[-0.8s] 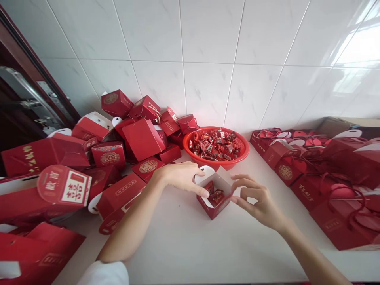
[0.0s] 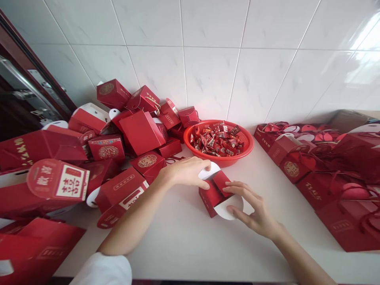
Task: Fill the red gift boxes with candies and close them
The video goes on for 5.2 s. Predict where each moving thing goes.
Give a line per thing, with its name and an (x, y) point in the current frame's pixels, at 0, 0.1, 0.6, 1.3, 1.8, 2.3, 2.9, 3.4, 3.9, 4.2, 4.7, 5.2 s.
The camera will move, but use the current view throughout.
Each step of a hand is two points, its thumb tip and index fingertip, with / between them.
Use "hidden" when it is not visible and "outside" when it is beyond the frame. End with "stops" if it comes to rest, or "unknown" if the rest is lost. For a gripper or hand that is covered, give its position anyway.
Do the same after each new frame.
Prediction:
small red gift box with rounded flaps: (218, 194) (218, 194) (218, 195) (219, 193) (225, 192) (228, 185) (261, 179) outside outside (354, 149) stops
left hand: (209, 188)/(208, 174) (209, 189)/(210, 171) (216, 188)/(209, 187) (223, 188)/(215, 185) (228, 186)/(223, 183) (226, 192)/(225, 170) (219, 198)/(219, 175) (221, 199)/(223, 182) (220, 200)/(224, 183) (221, 203)/(224, 184) (204, 185)/(209, 180) (126, 190)/(129, 170)
right hand: (229, 206)/(226, 191) (229, 206)/(224, 193) (234, 196)/(232, 185) (233, 188)/(229, 185) (224, 201)/(227, 177) (228, 193)/(228, 174) (267, 187)/(269, 168) outside outside outside (193, 280)/(184, 270) (198, 263)/(187, 245)

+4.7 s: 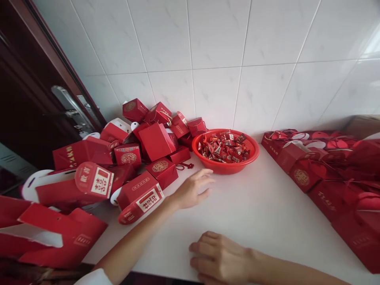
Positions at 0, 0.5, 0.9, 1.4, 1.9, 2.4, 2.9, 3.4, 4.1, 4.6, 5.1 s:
red gift box with white double-happiness label: (140, 196) (143, 198) (206, 209) (223, 183) (216, 184) (214, 186) (217, 190) (216, 193) (211, 192) stops
left hand: (210, 188)/(215, 184) (142, 191)/(145, 174) (188, 219)/(220, 208) (217, 198)/(241, 189) (212, 169)/(211, 179) (215, 174)/(220, 165) (209, 205)/(211, 165) (201, 182)/(213, 166) (210, 155)/(216, 151) (220, 152)/(219, 153) (226, 141)/(228, 132)
right hand: (200, 279)/(191, 269) (204, 264)/(194, 245) (224, 198)/(216, 186) (232, 202)/(223, 177) (228, 192)/(229, 170) (214, 176)/(215, 182) (219, 208)/(213, 182) (218, 217)/(213, 184) (237, 144)/(235, 145) (226, 142)/(226, 142) (224, 141)/(226, 141)

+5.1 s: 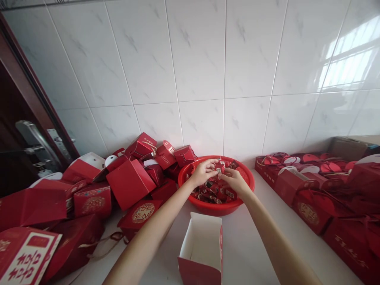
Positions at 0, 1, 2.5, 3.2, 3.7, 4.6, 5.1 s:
handful of wrapped candies: (220, 167) (235, 170) (235, 171) (226, 174) (235, 172) stops
left hand: (218, 172)/(220, 162) (218, 197)/(228, 182) (212, 188)/(217, 189) (215, 168)/(216, 166) (215, 186)/(220, 179) (205, 174)/(212, 171) (211, 185)/(215, 182)
right hand: (216, 174)/(218, 174) (233, 164)/(236, 168) (232, 164)/(235, 169) (223, 169)/(225, 170) (232, 162)/(237, 168) stops

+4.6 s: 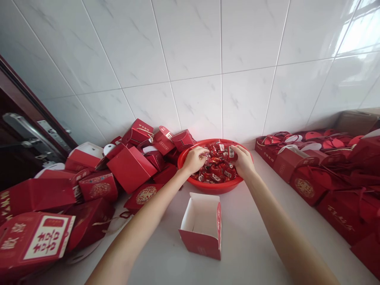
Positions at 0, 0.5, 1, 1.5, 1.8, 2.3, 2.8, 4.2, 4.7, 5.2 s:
red gift box with white double-happiness label: (202, 226) (202, 226) (202, 226) (202, 226) (202, 226) (202, 226) (202, 226) (201, 236) (202, 230) (210, 229)
handful of wrapped candies: (232, 154) (232, 154) (230, 152) (233, 151) (235, 152) (227, 153) (203, 193) (202, 236) (202, 236) hidden
left hand: (203, 157)/(211, 154) (210, 167)/(214, 164) (224, 150)/(224, 145) (210, 149)/(215, 146) (210, 160)/(214, 158) (213, 152)/(218, 151) (198, 197)/(204, 196) (188, 248)/(195, 210) (191, 249)/(197, 201) unknown
right hand: (228, 146)/(232, 150) (228, 145)/(232, 150) (229, 145)/(230, 148) (231, 143)/(233, 147) (232, 144)/(233, 145) (225, 146)/(227, 149) (200, 187)/(216, 192) (199, 213)/(190, 217) (204, 214)/(196, 212) (226, 219)/(233, 223)

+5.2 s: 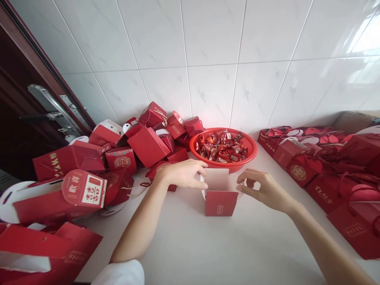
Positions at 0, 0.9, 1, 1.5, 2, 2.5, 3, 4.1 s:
red gift box with white double-happiness label: (220, 195) (222, 195) (222, 195) (221, 194) (221, 196) (230, 193) (234, 190) (234, 187)
right hand: (236, 185)/(240, 189) (232, 186)/(234, 172) (232, 186)/(235, 171) (232, 186)/(227, 181) (229, 191)/(222, 182) (230, 195)/(227, 178) (236, 190)/(233, 175) (237, 193)/(233, 175)

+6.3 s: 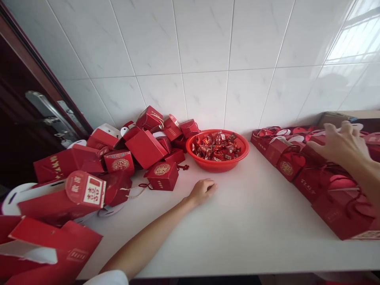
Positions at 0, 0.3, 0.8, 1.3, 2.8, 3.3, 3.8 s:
red pentagonal gift box with gold emblem: (162, 175) (162, 175) (166, 177) (211, 204) (234, 194) (235, 196) (233, 193)
left hand: (216, 185)/(209, 192) (207, 173)/(203, 180) (159, 172)/(157, 180) (213, 183)/(216, 182) (232, 214)/(230, 205) (236, 222)/(241, 191) (230, 198)/(232, 198)
right hand: (301, 136)/(321, 129) (246, 170)/(242, 164) (226, 198)/(221, 201) (232, 187)/(226, 175) (232, 201)/(231, 189) (234, 207)/(226, 182) (233, 198)/(228, 190)

